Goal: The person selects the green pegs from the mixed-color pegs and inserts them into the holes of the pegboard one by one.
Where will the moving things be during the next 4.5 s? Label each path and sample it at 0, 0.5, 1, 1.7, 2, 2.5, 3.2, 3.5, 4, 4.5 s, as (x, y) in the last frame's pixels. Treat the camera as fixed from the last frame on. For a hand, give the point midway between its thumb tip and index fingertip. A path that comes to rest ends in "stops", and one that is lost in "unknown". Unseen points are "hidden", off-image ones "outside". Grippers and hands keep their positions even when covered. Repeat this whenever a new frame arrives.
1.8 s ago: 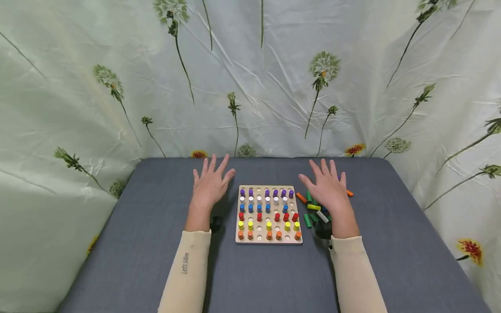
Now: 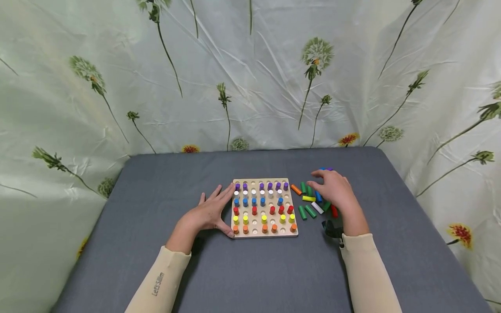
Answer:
green peg: (304, 187) (304, 187) (302, 185) (303, 183) (296, 176) (268, 169) (243, 174) (237, 177) stops
right hand: (308, 180) (302, 184) (300, 186) (301, 182) (294, 174) (266, 167) (240, 173) (235, 176) stops

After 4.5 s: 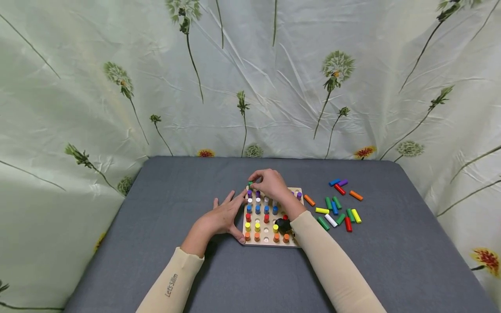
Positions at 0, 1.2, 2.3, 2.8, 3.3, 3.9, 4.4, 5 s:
green peg: (337, 203) hidden (336, 199) (336, 198) (329, 188) (297, 180) (269, 176) (257, 183)
right hand: (247, 184) (299, 171) (335, 196) (334, 195) (326, 183) (294, 175) (267, 172) (254, 179)

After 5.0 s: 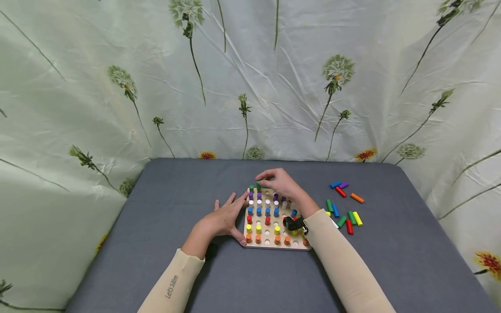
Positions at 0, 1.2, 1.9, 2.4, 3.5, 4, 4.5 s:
green peg: (330, 205) (330, 205) (330, 205) (330, 205) (330, 206) (329, 193) (323, 181)
right hand: (256, 181) (258, 186) (282, 172) (324, 179) (328, 203) (326, 189) (321, 177)

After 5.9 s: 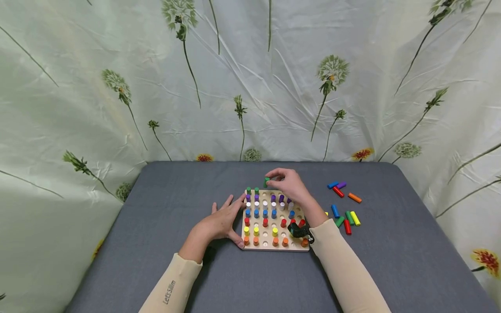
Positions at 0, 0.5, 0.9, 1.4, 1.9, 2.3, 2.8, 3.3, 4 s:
right hand: (265, 181) (261, 189) (262, 189) (262, 190) (283, 173) (314, 177) (347, 190) (351, 207) (347, 214)

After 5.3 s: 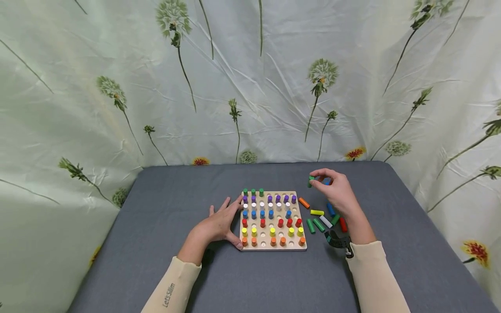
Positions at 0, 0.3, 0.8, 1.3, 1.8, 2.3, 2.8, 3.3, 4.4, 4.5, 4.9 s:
green peg: (311, 182) (299, 178) (282, 179) (272, 184) (269, 190) stops
right hand: (309, 179) (297, 176) (280, 178) (269, 183) (266, 190) (267, 193) (277, 181) (311, 188) (307, 222) stops

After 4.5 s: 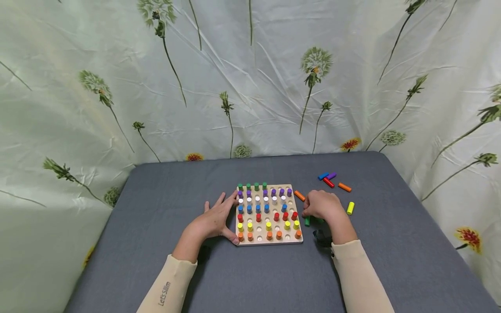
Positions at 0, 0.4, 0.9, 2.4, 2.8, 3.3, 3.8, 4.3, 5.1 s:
green peg: (308, 220) (307, 221) (311, 223) (283, 179) (276, 180) (272, 184) stops
right hand: (303, 216) (305, 218) (305, 218) (280, 179) (273, 179) (268, 185) (268, 186) (273, 182) (321, 187)

